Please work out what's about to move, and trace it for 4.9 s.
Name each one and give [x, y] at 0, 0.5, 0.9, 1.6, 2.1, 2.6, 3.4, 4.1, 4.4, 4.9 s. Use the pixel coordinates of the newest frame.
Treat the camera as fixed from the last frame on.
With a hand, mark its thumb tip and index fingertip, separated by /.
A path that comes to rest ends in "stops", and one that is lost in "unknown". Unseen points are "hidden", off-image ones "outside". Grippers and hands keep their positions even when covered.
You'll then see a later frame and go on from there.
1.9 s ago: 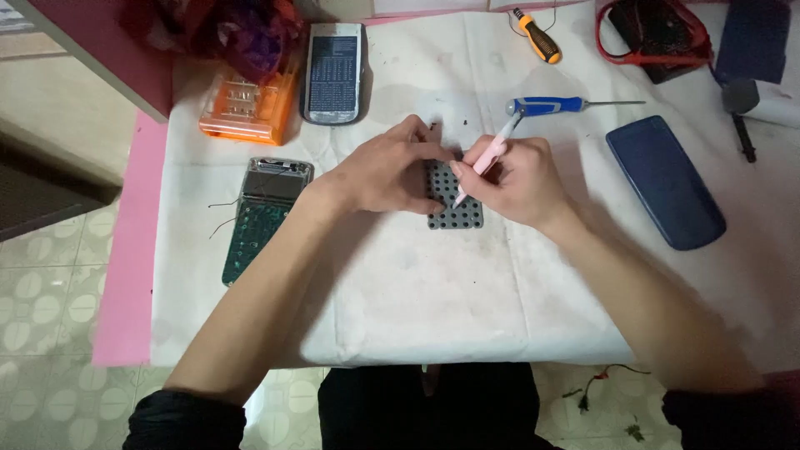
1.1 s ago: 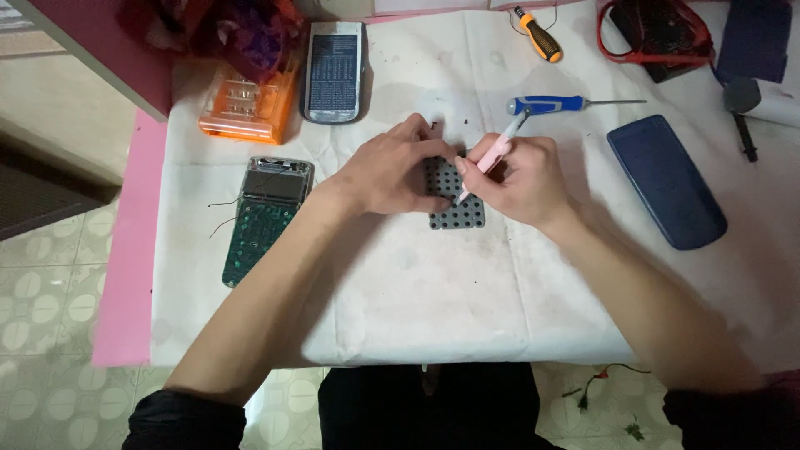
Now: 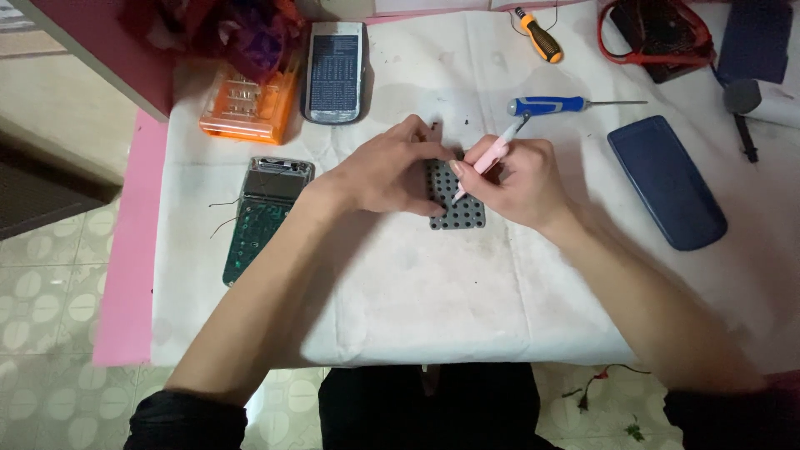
left hand: [442, 215]/[453, 162] [441, 220]/[452, 162] [443, 212]/[457, 163] [433, 169]/[445, 152] [429, 155]/[437, 146] [434, 217]/[451, 160] [432, 225]/[450, 160] stops

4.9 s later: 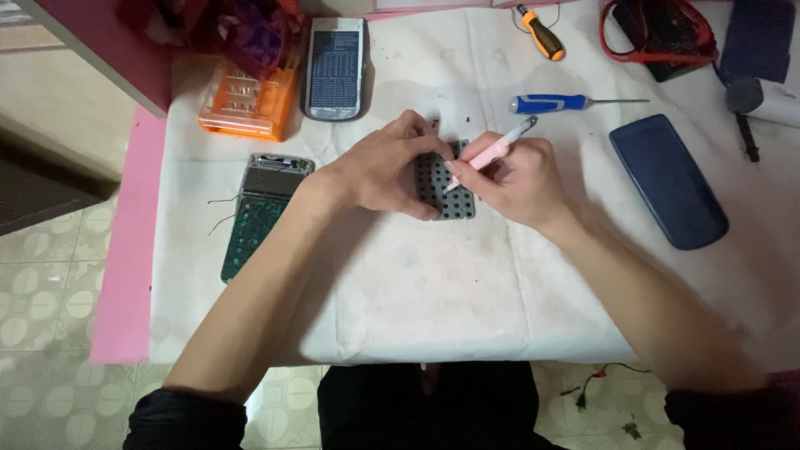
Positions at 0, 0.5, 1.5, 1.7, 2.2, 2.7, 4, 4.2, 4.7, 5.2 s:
left hand: [437, 225]/[450, 160] [436, 223]/[451, 157] [437, 222]/[452, 158] [437, 224]/[449, 158] [438, 224]/[448, 160] [438, 222]/[449, 158] [434, 186]/[451, 159] stops

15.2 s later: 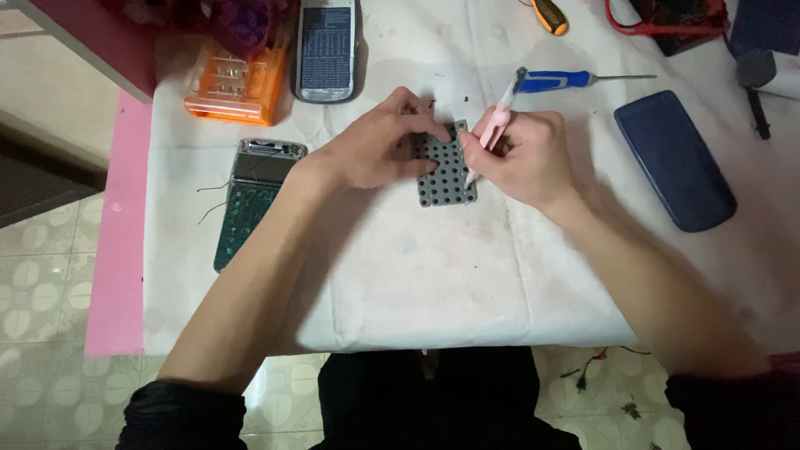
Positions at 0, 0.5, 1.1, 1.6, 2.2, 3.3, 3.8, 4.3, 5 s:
right hand: [464, 129]/[482, 151] [464, 125]/[485, 149] [461, 134]/[478, 149] [459, 139]/[473, 154] [459, 142]/[472, 155] [463, 134]/[475, 155] [455, 143]/[470, 157] [464, 135]/[474, 150] [453, 151]/[465, 158]

